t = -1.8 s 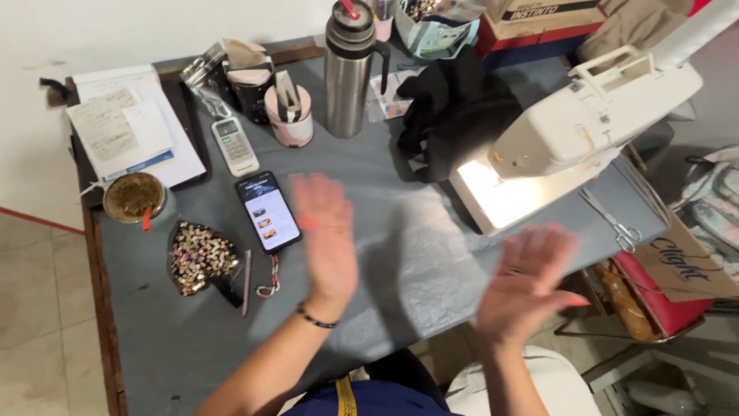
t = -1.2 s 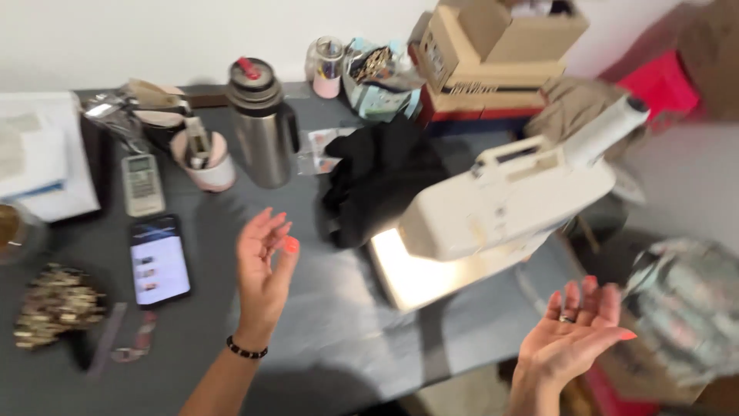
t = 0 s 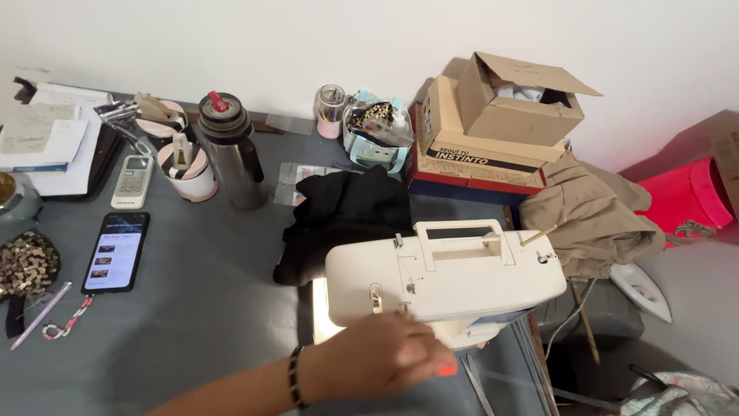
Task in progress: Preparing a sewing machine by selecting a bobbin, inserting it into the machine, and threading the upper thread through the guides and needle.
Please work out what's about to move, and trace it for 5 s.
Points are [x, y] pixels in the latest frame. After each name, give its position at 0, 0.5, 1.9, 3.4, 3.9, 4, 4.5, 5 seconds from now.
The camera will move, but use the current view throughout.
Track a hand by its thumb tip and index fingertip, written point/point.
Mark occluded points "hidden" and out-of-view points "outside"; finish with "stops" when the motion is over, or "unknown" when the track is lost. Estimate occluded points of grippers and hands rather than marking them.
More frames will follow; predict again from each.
white thread spool: [560, 325] outside [171, 403] hidden hidden hidden [522, 197] hidden
left hand: [434, 365]/[446, 368] [249, 394]/[259, 354] outside/[167, 373] unknown

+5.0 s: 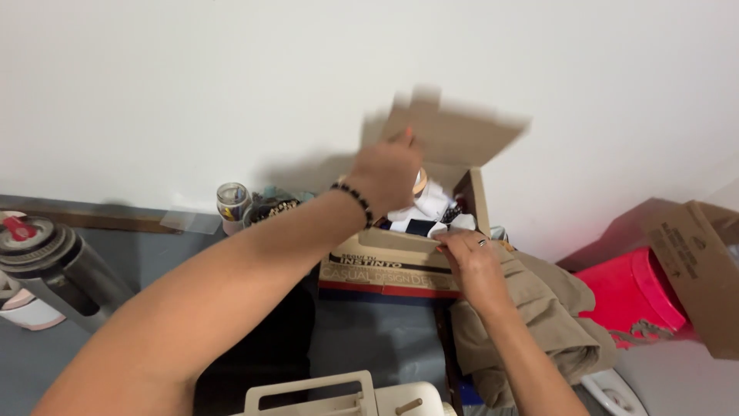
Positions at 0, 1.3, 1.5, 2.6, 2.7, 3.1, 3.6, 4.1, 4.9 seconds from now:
white thread spool: hidden hidden hidden [369, 177] [358, 171] [340, 166] [366, 170] [390, 180] [423, 194]
black thread spool: hidden [389, 218] [390, 216] [568, 305] [493, 276] hidden hidden hidden hidden
small cardboard box with hinged lid: [425, 202] [406, 213] [406, 213] [406, 213] [406, 213] [403, 215] [405, 217] [401, 215] [398, 215]
bunch of white fabric strips: [425, 206] [410, 171] [408, 165] [434, 194] [423, 187] [412, 175] [428, 202] [411, 222] [420, 219]
left hand: [404, 186]/[409, 158] [398, 177]/[426, 144] [397, 173]/[417, 137] [419, 187]/[426, 191] [409, 189]/[423, 181] [393, 177]/[411, 165] [414, 187]/[420, 184] [430, 227]/[438, 190] [422, 209]/[424, 191]
right hand: [439, 242]/[432, 234] [401, 225]/[405, 210] [400, 227]/[408, 209] [545, 283]/[544, 247] [483, 286]/[466, 239] [440, 271]/[446, 259] [439, 266]/[449, 253] [440, 264]/[451, 249] [438, 257]/[449, 242]

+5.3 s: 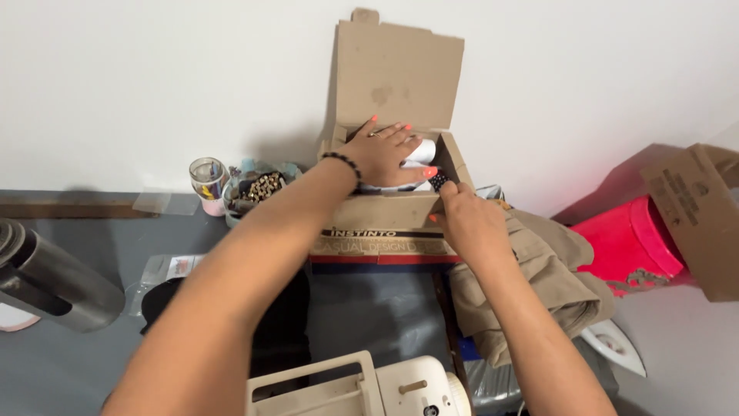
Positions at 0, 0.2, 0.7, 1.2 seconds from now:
small cardboard box with hinged lid: [393, 177] [393, 171] [403, 159] [401, 153]
left hand: [433, 176]/[418, 141] [374, 77]/[363, 59] [389, 191]/[415, 142] [389, 172]/[403, 140]
right hand: [436, 220]/[451, 202] [436, 210]/[452, 198] [408, 178]/[436, 180] [413, 185]/[438, 182]

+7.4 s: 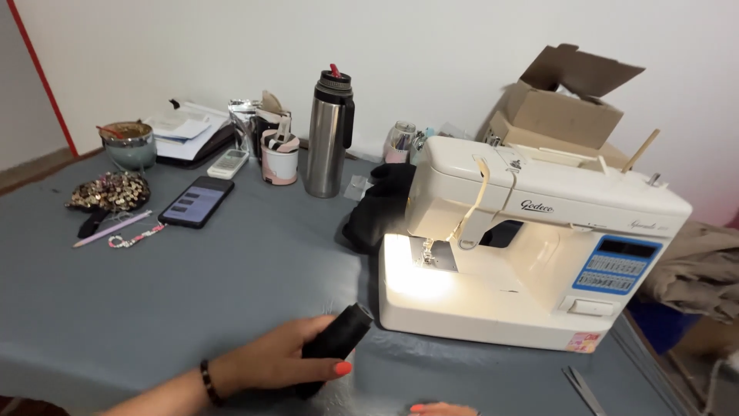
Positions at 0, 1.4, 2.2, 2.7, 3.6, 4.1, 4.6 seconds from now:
black thread spool: [334, 344] [412, 287] [420, 274] [408, 289] [428, 263] [515, 254] [464, 275]
left hand: [348, 368]/[341, 355] [389, 286]/[400, 259] [367, 264]/[342, 281] [332, 239]/[309, 252] [317, 263]/[325, 237] [246, 321]/[261, 353] [106, 287]/[124, 329]

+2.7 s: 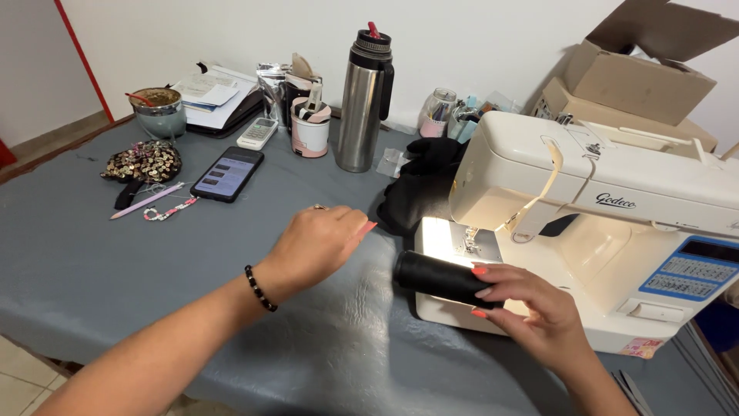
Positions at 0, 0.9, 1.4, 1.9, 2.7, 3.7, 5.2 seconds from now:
black thread spool: [448, 280] [469, 256] [579, 254] [511, 272] [620, 299] outside outside
left hand: [369, 224]/[344, 237] [354, 251]/[361, 221] [282, 317]/[296, 347] [135, 283]/[156, 325] unknown
right hand: [487, 309]/[484, 294] [493, 293]/[507, 274] [581, 299]/[627, 275] [539, 313]/[566, 280] [638, 339]/[682, 317] outside [618, 84]/[609, 100]

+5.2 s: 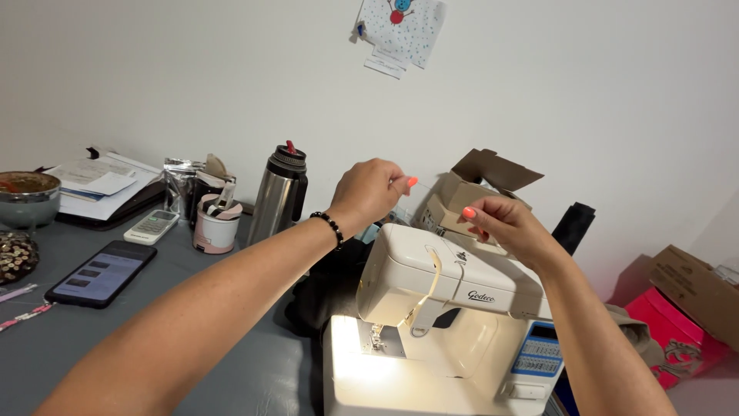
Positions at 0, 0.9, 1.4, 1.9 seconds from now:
left hand: [406, 182]/[405, 193] [365, 211]/[366, 233] [366, 225]/[365, 247] [439, 268]/[434, 290]
right hand: [466, 214]/[463, 223] [448, 231]/[441, 230] [443, 231]/[445, 235] [470, 274]/[464, 272]

